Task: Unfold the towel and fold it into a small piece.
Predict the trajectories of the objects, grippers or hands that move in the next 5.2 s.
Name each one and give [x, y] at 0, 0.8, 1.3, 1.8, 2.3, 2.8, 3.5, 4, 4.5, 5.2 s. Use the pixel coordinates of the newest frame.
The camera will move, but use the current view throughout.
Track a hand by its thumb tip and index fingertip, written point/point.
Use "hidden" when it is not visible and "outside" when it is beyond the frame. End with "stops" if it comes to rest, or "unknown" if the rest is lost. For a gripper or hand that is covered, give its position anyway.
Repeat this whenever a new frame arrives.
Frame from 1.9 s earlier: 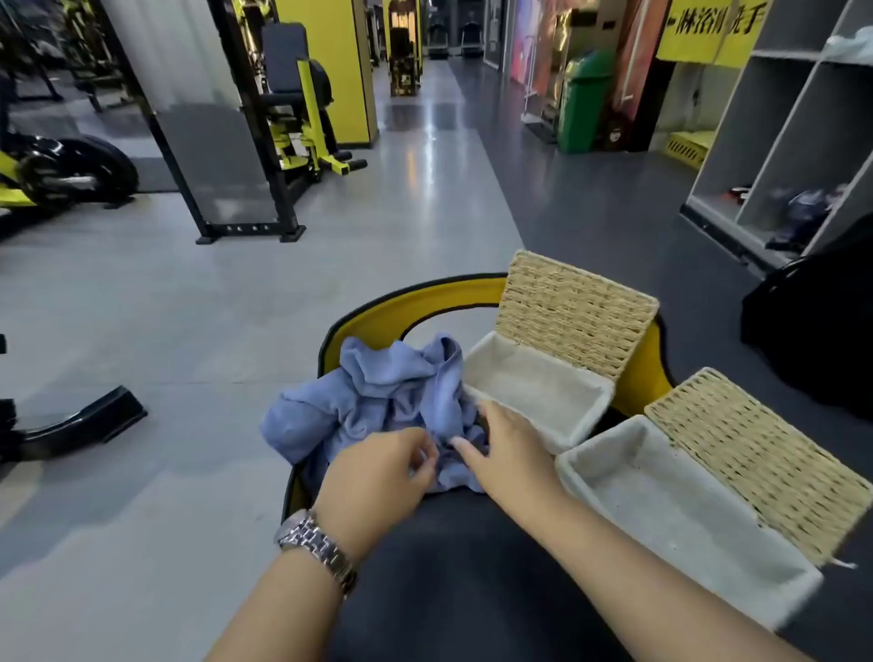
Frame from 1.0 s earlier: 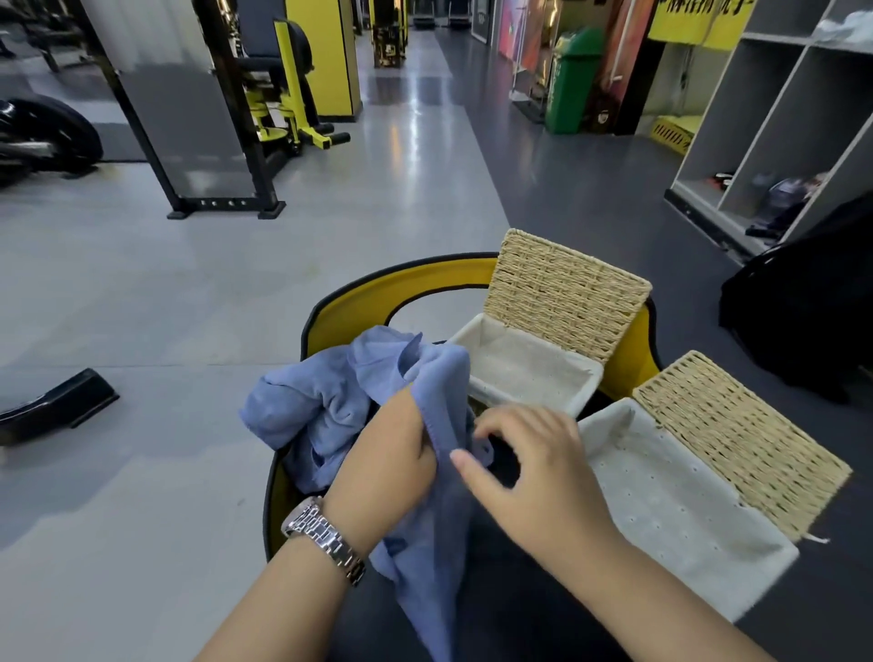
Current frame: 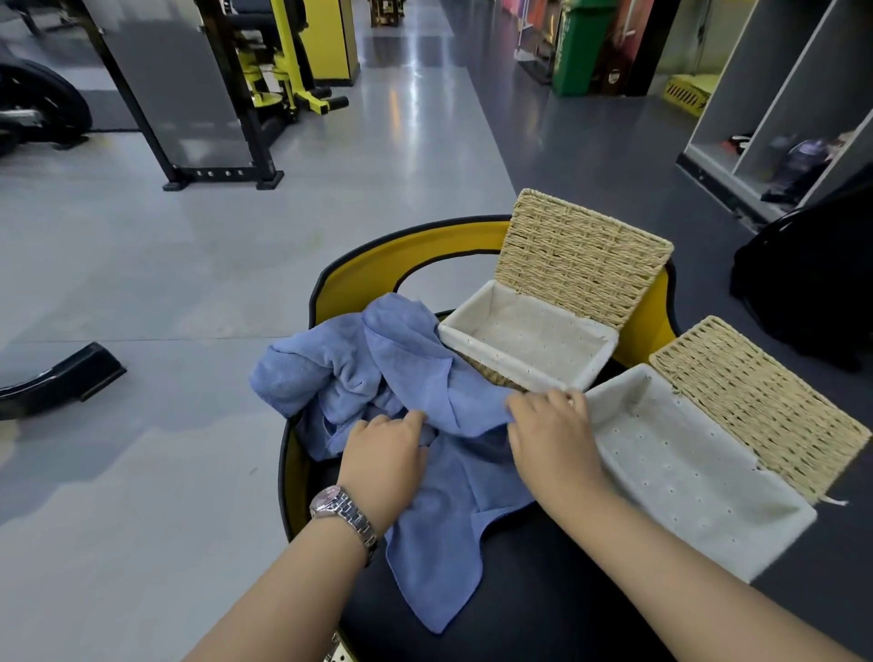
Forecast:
blue towel: [453, 457] [588, 539] [605, 537] [639, 499] [637, 501] [625, 503] [610, 472] [596, 510] [556, 497] [571, 491]
left hand: [422, 438]/[426, 412] [529, 493]/[522, 424] [535, 500]/[547, 475] [511, 407]/[515, 380] [618, 509]/[577, 497] [569, 480]/[567, 471] [480, 391]/[471, 365] [428, 424]/[416, 360] [402, 419]/[400, 365] [365, 372]/[383, 365]
right hand: [524, 431]/[518, 429] [623, 383]/[624, 392] [685, 375]/[682, 391] [765, 386]/[765, 400] [749, 434]/[719, 418] [732, 430]/[711, 413] [752, 376]/[740, 365] [792, 363]/[796, 358] [737, 405]/[735, 343] [789, 380]/[783, 383]

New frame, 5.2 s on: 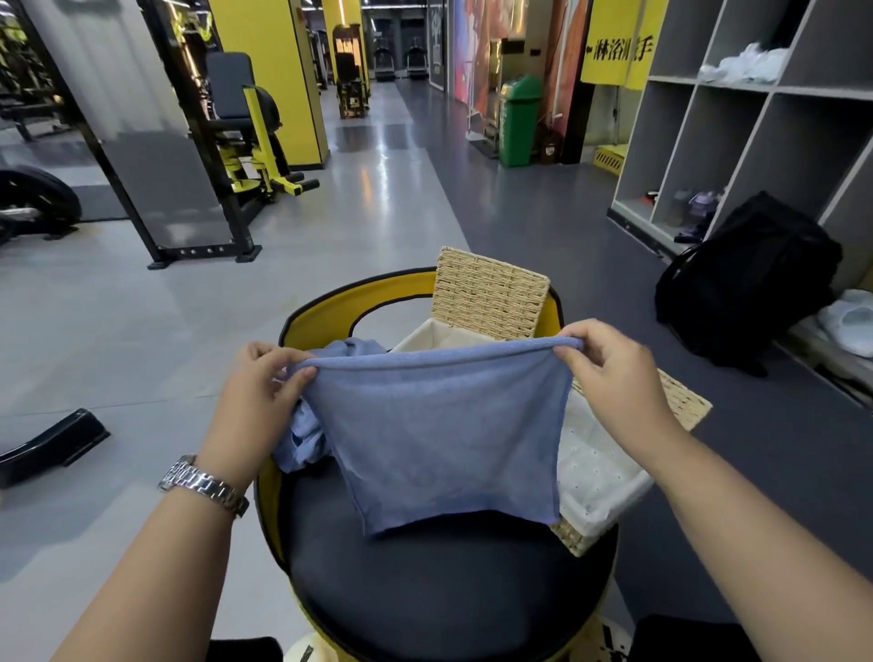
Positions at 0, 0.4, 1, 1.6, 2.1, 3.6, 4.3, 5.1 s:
blue towel: [443, 430] [454, 426] [424, 509] [415, 505] [417, 516] [413, 501] [454, 492] [428, 517]
left hand: [309, 369]/[320, 362] [308, 355]/[301, 356] [300, 387]/[293, 397] [299, 503]/[303, 497] [357, 543]/[368, 533] [338, 487]/[322, 471] [408, 511]/[419, 488] [405, 559]/[411, 531]
right hand: [561, 345]/[555, 346] [599, 342]/[574, 344] [528, 375]/[522, 374] [519, 478]/[508, 480] [502, 535]/[494, 540] [324, 516]/[335, 504] [494, 461]/[492, 444] [467, 510]/[459, 491]

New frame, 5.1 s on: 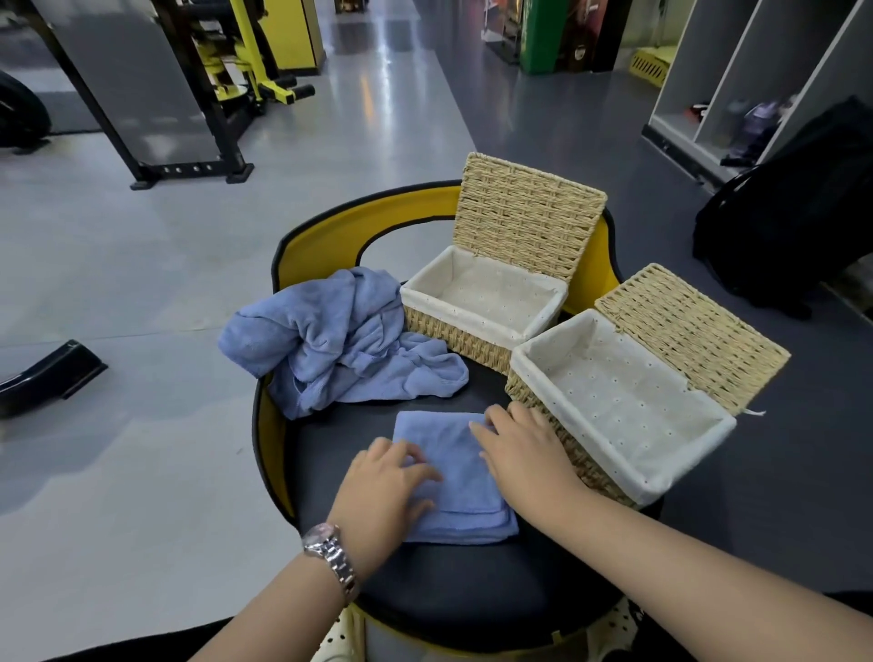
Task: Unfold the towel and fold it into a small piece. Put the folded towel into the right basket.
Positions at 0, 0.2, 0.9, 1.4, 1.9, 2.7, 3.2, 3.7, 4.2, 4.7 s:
blue towel: [453, 475] [458, 476] [451, 488] [452, 473] [450, 491] [458, 483] [513, 390] [593, 350] [577, 366] [581, 371]
left hand: [429, 520]/[434, 491] [433, 550]/[443, 500] [413, 461]/[402, 418] [392, 456]/[402, 446] [419, 484]/[418, 450] [426, 518]/[420, 470] [477, 417]/[467, 372] [568, 360]/[558, 328] [563, 369]/[544, 355] [564, 356]/[546, 351]
right hand: [497, 468]/[488, 447] [503, 479]/[499, 444] [485, 447]/[488, 415] [510, 458]/[493, 440] [490, 471]/[484, 475] [501, 489]/[490, 446] [567, 394]/[545, 364] [621, 358]/[611, 340] [621, 352]/[595, 345] [622, 355]/[597, 342]

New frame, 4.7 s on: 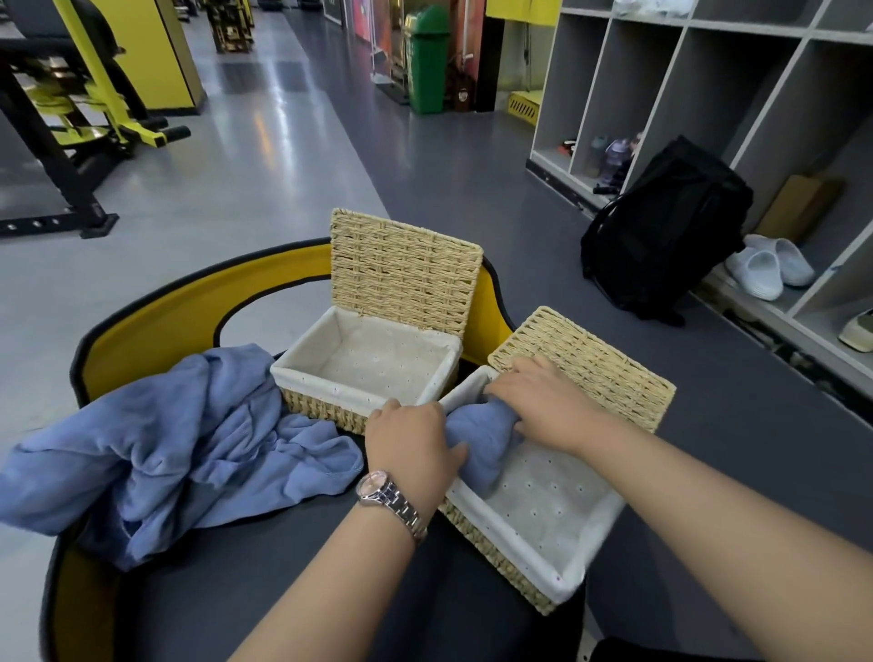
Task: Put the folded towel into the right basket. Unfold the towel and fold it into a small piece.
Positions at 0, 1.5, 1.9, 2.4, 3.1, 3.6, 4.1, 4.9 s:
blue towel: [85, 460] [85, 460] [85, 460] [76, 456] [329, 600] [351, 581] [338, 550] [354, 523]
left hand: [459, 432]/[439, 427] [521, 490]/[487, 505] [416, 508]/[424, 499] [152, 510]/[143, 441] [252, 544]/[289, 529] [287, 532]/[300, 525] [264, 482]/[257, 484] [228, 459]/[239, 458]
right hand: [520, 416]/[494, 405] [517, 473]/[505, 481] [517, 468]/[497, 469] [347, 537]/[334, 544] [343, 541]/[333, 545] [337, 517]/[320, 480] [343, 491]/[362, 467] [402, 448]/[430, 432]

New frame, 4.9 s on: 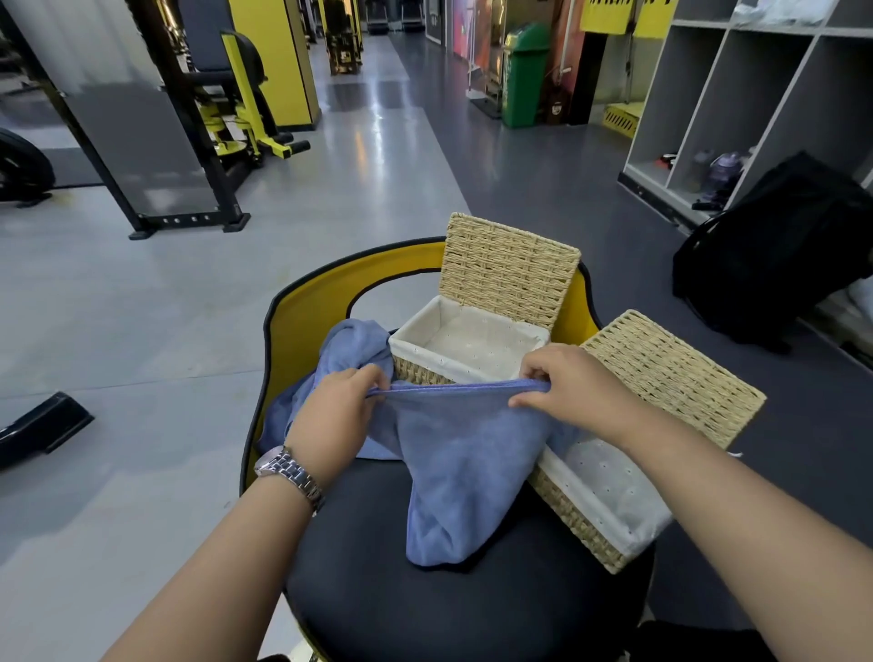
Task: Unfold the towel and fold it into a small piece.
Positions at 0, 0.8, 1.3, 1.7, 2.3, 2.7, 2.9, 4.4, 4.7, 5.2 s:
blue towel: [461, 457] [429, 443] [398, 358] [427, 371] [397, 369] [398, 527] [400, 619] [420, 555] stops
left hand: [373, 393]/[382, 393] [329, 367]/[322, 372] [225, 265]/[229, 268] [204, 291]/[210, 298] [197, 280]/[215, 282] [224, 491]/[232, 496] [221, 554]/[230, 566] [319, 490]/[320, 473] [329, 496]/[332, 488] [313, 538]/[305, 516]
right hand: [505, 403]/[529, 393] [543, 359]/[543, 365] [580, 241]/[564, 246] [578, 242]/[568, 250] [565, 247]/[553, 253] [563, 464]/[556, 482] [563, 533]/[563, 554] [532, 490]/[520, 492] [537, 523]/[522, 523] [519, 523]/[508, 519]

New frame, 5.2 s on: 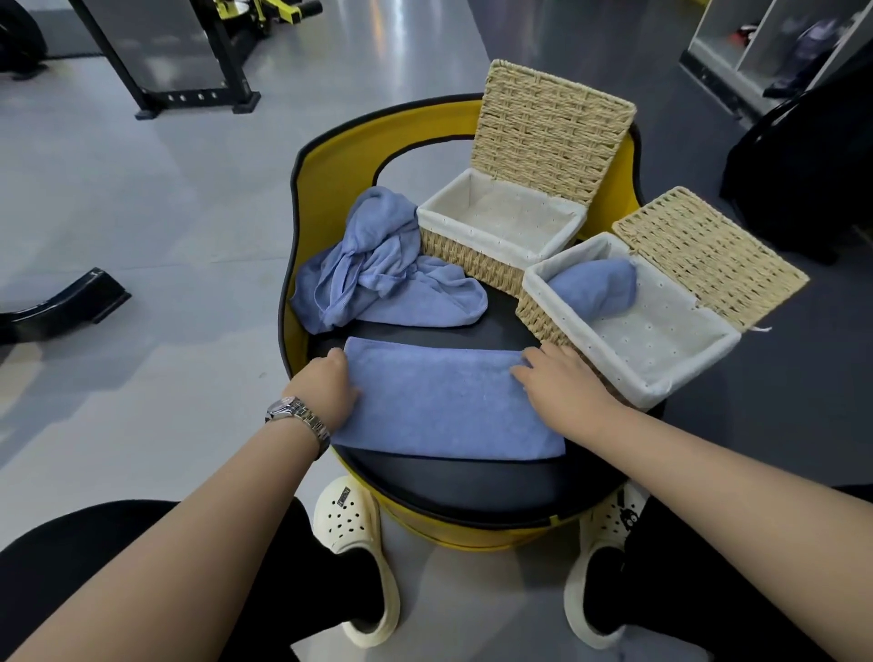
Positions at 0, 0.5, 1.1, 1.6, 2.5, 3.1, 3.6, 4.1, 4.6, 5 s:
blue towel: [443, 401] [445, 403] [507, 399] [522, 404] [500, 407] [481, 400] [481, 416] [479, 427] [481, 413] [515, 362]
left hand: [347, 383]/[339, 366] [388, 377]/[370, 384] [521, 384]/[513, 385] [514, 439]/[508, 423] [461, 400]/[455, 386] [434, 394]/[443, 379] [432, 382]/[443, 397] [449, 436]/[432, 397] [450, 433]/[440, 396] [477, 385]/[466, 350]
right hand: [537, 382]/[527, 380] [454, 377]/[462, 383] [524, 371]/[525, 369] [560, 380]/[551, 376] [530, 391]/[548, 358] [520, 390]/[517, 374] [537, 387]/[516, 405] [517, 437]/[520, 410] [528, 414]/[525, 388] [571, 365]/[564, 343]

